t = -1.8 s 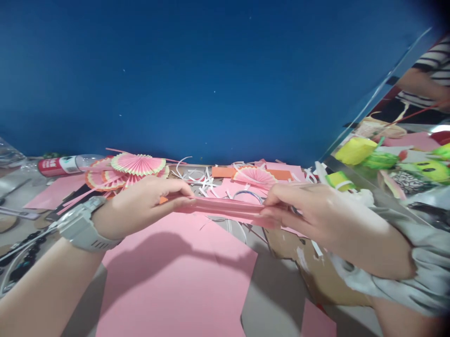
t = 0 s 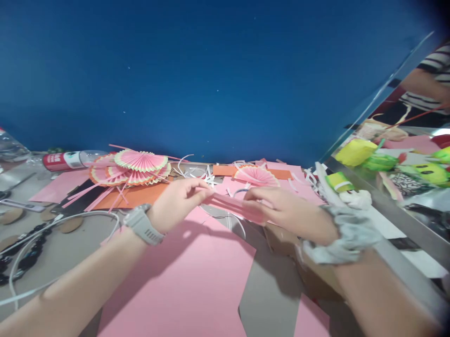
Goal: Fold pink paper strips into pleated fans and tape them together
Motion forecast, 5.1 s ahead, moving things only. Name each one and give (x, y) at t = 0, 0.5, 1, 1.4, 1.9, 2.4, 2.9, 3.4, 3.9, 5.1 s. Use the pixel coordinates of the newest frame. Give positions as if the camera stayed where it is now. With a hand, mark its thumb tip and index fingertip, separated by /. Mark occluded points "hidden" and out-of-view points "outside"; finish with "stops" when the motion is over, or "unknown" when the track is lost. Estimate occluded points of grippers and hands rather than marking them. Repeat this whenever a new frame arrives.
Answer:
pleated pink paper strip: (233, 206) (220, 251) (223, 259) (218, 267) (220, 266) (218, 265) (214, 274) (216, 264) (214, 259) (215, 269)
left hand: (215, 193)/(213, 200) (204, 242)/(202, 251) (195, 256)/(202, 255) (207, 270)/(217, 264) (195, 265)/(209, 264) (200, 259)/(209, 261) (200, 267)/(209, 273) (192, 264)/(195, 265) (197, 268)/(196, 253) (205, 268)/(213, 266)
right hand: (248, 200)/(249, 209) (226, 251)/(241, 255) (245, 254)/(246, 261) (231, 266)/(224, 269) (229, 264)/(234, 267) (235, 264)/(229, 266) (231, 274)/(220, 275) (249, 253)/(240, 258) (254, 254)/(244, 252) (230, 266)/(224, 275)

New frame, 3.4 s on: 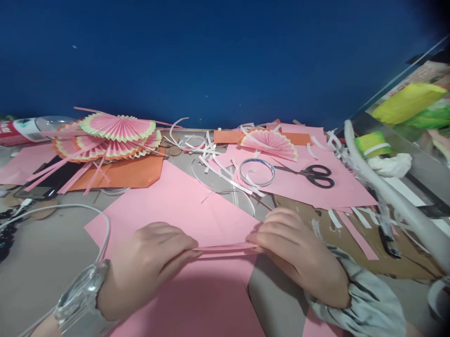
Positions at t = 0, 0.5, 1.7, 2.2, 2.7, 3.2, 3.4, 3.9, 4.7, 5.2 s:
pleated pink paper strip: (221, 250) (219, 244) (220, 254) (219, 255) (220, 259) (226, 242) (228, 241) (228, 247) (217, 263) (220, 243)
left hand: (192, 251)/(195, 250) (199, 255)/(197, 237) (208, 255)/(217, 251) (203, 247)/(201, 254) (196, 248)/(193, 255) (189, 240)/(196, 239) (186, 242)/(196, 239) (191, 242)/(192, 245) (200, 259)/(190, 266) (192, 239)/(182, 249)
right hand: (265, 237)/(251, 242) (270, 238)/(257, 236) (239, 252)/(231, 259) (240, 247)/(240, 256) (247, 253)/(247, 263) (256, 237)/(257, 240) (259, 234)/(261, 242) (265, 245)/(261, 250) (236, 253)/(244, 263) (253, 230)/(259, 243)

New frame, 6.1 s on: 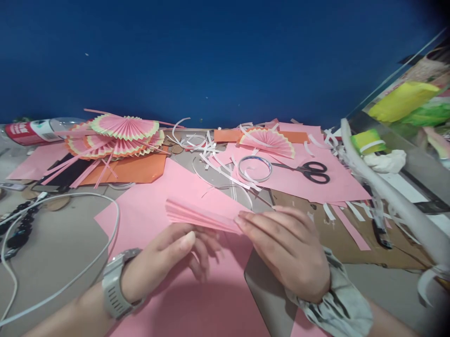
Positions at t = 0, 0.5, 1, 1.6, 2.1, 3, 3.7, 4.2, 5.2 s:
pleated pink paper strip: (214, 220) (205, 223) (225, 222) (224, 231) (227, 233) (228, 226) (225, 228) (226, 244) (225, 260)
left hand: (193, 232)/(211, 248) (202, 225)/(213, 244) (197, 226)/(197, 226) (199, 234)/(197, 238) (203, 234)/(199, 243) (196, 227)/(201, 232) (199, 231)/(203, 244) (192, 245)/(198, 245) unknown
right hand: (259, 236)/(239, 223) (234, 234)/(230, 220) (249, 223)/(255, 230) (247, 233)/(254, 240) (247, 239)/(255, 256) (252, 226)/(252, 237) (245, 228)/(240, 238) (257, 245)/(255, 247) (257, 260)/(254, 262)

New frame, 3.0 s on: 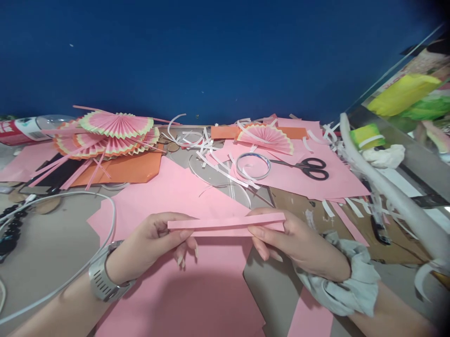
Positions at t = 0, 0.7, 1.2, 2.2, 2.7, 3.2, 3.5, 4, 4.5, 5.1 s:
pleated pink paper strip: (225, 227) (223, 229) (223, 246) (223, 262) (228, 253) (229, 241) (224, 242) (227, 217) (229, 213) (228, 223)
left hand: (192, 229)/(198, 234) (196, 233)/(200, 246) (187, 248)/(194, 248) unknown
right hand: (250, 226)/(250, 238) (243, 229)/(238, 239) (255, 246)/(253, 248) (256, 262)/(252, 264) (254, 259)/(240, 251) (241, 241)/(243, 238) (249, 232)/(254, 241) (261, 213)/(260, 221) (261, 207)/(261, 212) (251, 222)/(253, 230)

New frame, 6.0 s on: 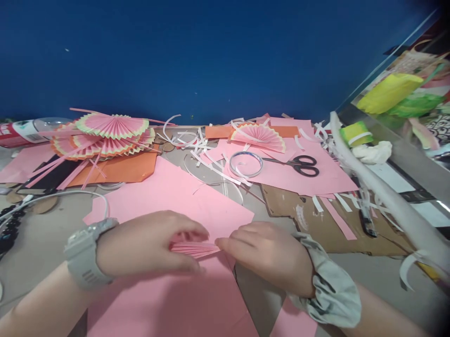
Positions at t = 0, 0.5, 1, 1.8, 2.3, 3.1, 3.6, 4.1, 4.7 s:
pleated pink paper strip: (211, 248) (213, 235) (213, 225) (227, 241) (223, 246) (218, 257) (224, 233) (225, 227) (223, 231)
left hand: (201, 259)/(204, 243) (186, 239)/(197, 239) (175, 230)/(191, 228) (209, 242)/(206, 255) (213, 245)/(205, 260) (222, 249)/(223, 269) (223, 235)/(207, 242) (217, 233)/(206, 236) (217, 239)/(215, 236)
right hand: (233, 243)/(221, 242) (235, 238)/(226, 234) (248, 227)/(231, 225) (240, 240)/(238, 243) (239, 244)/(233, 243) (233, 249)/(228, 248) (229, 240)/(232, 235) (238, 228)/(239, 232) (236, 233)/(227, 232)

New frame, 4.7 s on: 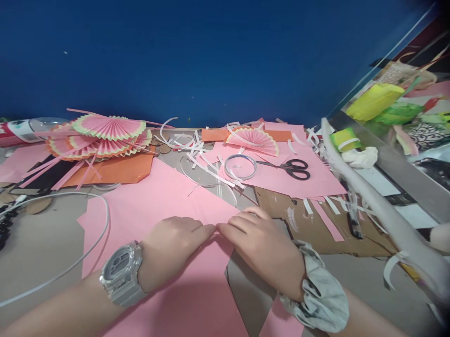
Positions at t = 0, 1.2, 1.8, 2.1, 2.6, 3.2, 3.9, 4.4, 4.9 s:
pleated pink paper strip: (216, 232) (210, 228) (204, 267) (202, 246) (206, 225) (208, 215) (210, 224) (208, 224) (208, 238)
left hand: (210, 240)/(209, 237) (178, 222)/(175, 237) (192, 272)/(198, 277) (190, 255)/(183, 263) (184, 224)/(179, 239) (180, 211)/(185, 211) (191, 222)/(194, 224) (187, 223)/(194, 228) (198, 233)/(204, 241)
right hand: (228, 234)/(221, 233) (240, 223)/(243, 232) (236, 243)/(231, 254) (219, 256)/(215, 233) (230, 221)/(236, 229) (239, 212)/(240, 219) (227, 219)/(234, 227) (229, 220)/(230, 228) (221, 237)/(216, 238)

